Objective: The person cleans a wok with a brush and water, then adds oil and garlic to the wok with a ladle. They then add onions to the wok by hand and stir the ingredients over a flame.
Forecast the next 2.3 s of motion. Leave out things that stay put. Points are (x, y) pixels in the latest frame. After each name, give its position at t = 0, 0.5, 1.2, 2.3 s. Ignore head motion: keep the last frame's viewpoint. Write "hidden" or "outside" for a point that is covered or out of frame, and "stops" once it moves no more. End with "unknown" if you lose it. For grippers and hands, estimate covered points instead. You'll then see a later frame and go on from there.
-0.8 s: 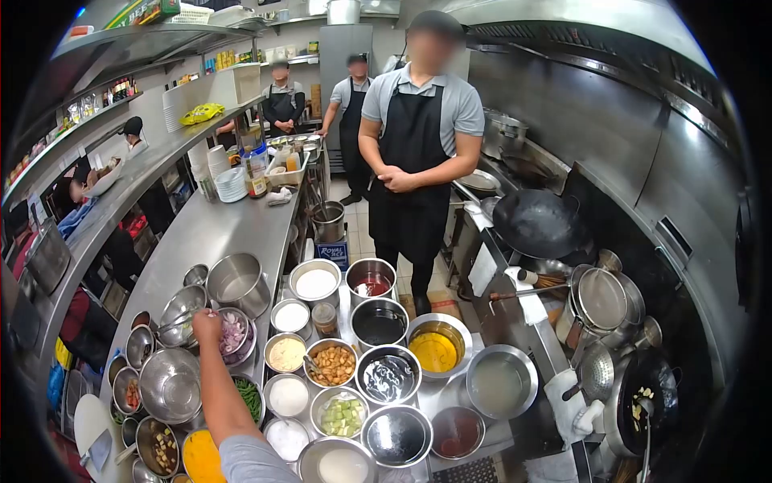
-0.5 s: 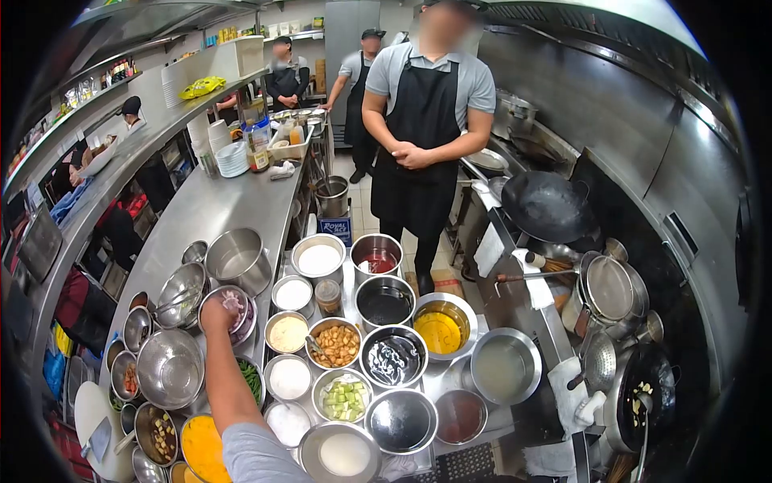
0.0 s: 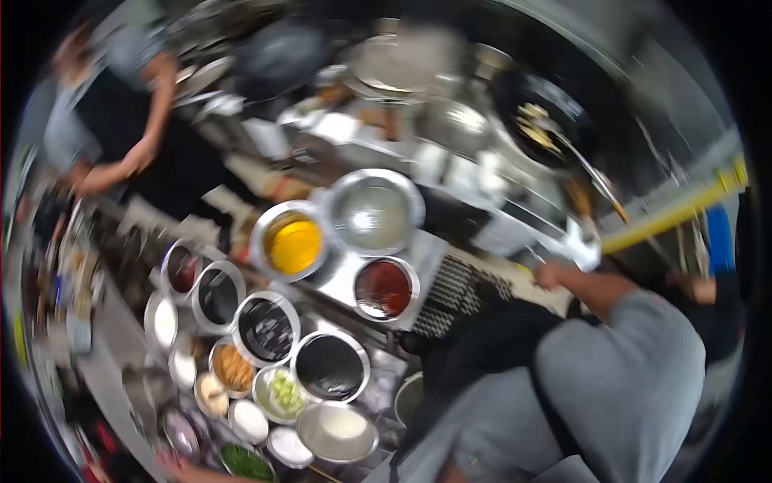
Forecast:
black wok: (542, 117) (542, 117) (542, 117) (553, 141)
long metal ladle with wooden handle: (583, 163) (583, 163) (596, 169) (600, 156)

